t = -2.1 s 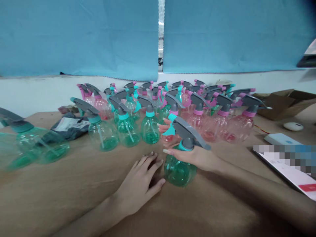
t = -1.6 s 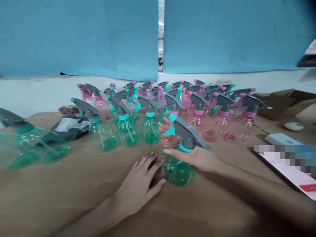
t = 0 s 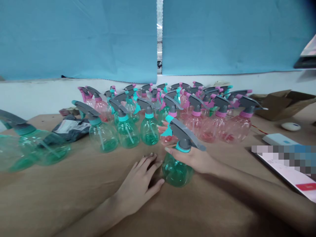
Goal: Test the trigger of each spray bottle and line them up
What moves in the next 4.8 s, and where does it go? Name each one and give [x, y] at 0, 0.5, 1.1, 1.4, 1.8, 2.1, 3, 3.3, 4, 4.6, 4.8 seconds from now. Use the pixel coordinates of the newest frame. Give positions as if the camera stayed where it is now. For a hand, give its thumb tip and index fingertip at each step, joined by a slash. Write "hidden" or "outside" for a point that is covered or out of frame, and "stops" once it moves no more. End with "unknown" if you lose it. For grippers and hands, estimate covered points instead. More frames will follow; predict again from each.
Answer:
green spray bottle with grey trigger head: [180, 157] [180, 156] [165, 160] [111, 172] [66, 163] [74, 146] [71, 141] [71, 135] stops
green spray bottle with grey trigger head: [100, 130] [100, 130] [100, 130] [100, 130] [100, 130] [99, 134] [97, 139] [101, 160] [165, 161] [172, 156] [172, 156]
left hand: [161, 180]/[163, 163] [162, 180]/[163, 163] [160, 187]/[154, 158] [115, 190]/[103, 165] [60, 176]/[44, 160] [68, 155]/[52, 143] [68, 154]/[47, 138] [93, 186]/[85, 158] [164, 202]/[151, 161] [159, 194]/[158, 165] [157, 192]/[156, 164]
right hand: [167, 151]/[162, 147] [167, 150]/[162, 148] [149, 157]/[145, 130] [62, 187]/[76, 150] [45, 156]/[64, 131] [74, 124]/[91, 109] [71, 128]/[93, 128] [61, 154]/[93, 152] unknown

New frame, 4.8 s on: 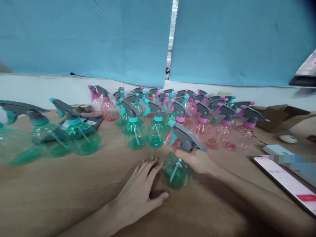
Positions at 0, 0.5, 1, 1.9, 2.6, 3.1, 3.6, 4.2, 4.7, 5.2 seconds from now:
left hand: [164, 195]/[163, 167] [161, 184]/[159, 164] stops
right hand: [177, 152]/[168, 142] [174, 150]/[165, 147] [172, 150]/[166, 151] [171, 150]/[165, 152] [172, 150]/[167, 152] [174, 151]/[168, 150] unknown

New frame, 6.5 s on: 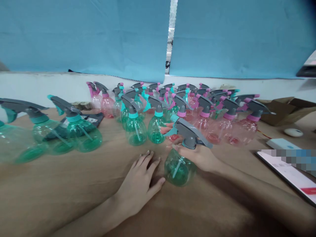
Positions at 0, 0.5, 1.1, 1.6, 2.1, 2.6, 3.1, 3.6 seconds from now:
right hand: [174, 146]/[171, 151] [177, 148]/[170, 141] [172, 147]/[168, 151] [173, 146]/[168, 152] [174, 146]/[167, 147] [174, 146]/[170, 148] [175, 147]/[171, 149] [178, 147]/[174, 141]

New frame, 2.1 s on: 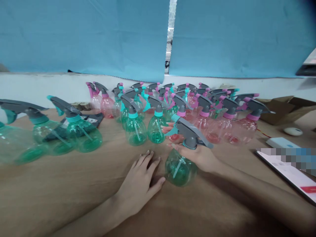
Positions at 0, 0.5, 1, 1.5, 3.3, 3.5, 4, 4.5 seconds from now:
right hand: [174, 146]/[167, 147] [174, 146]/[169, 148] [174, 146]/[170, 148] [178, 147]/[174, 141] [170, 148]/[164, 134] [171, 147]/[165, 128] [173, 146]/[170, 147] unknown

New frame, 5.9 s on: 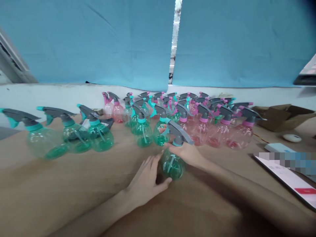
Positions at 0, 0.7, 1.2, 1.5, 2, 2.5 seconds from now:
green spray bottle with grey trigger head: [174, 153] [135, 160] [112, 154] [118, 138] [120, 132] [120, 129]
green spray bottle with grey trigger head: [143, 127] [143, 127] [143, 127] [143, 127] [141, 129] [141, 134]
left hand: [168, 178]/[165, 155] [138, 178]/[127, 156] [116, 170]/[105, 150] [120, 150]/[109, 138] [123, 141]/[113, 128] [127, 157]/[123, 141]
right hand: [167, 143]/[161, 132] [122, 151]/[118, 133] [106, 166]/[107, 130] [130, 120]/[134, 111] [136, 116]/[141, 108] [137, 118]/[141, 112]

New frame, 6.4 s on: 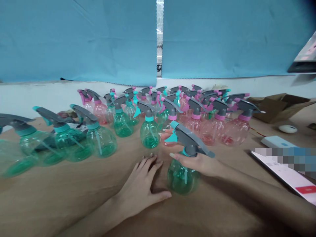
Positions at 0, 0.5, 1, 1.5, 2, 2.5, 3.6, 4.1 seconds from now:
right hand: [171, 156]/[164, 132] [181, 158]/[176, 153] [173, 157]/[162, 142] [173, 157]/[165, 157] [173, 156]/[167, 157] [173, 156]/[169, 157] [177, 155]/[176, 154] [173, 157]/[162, 136]

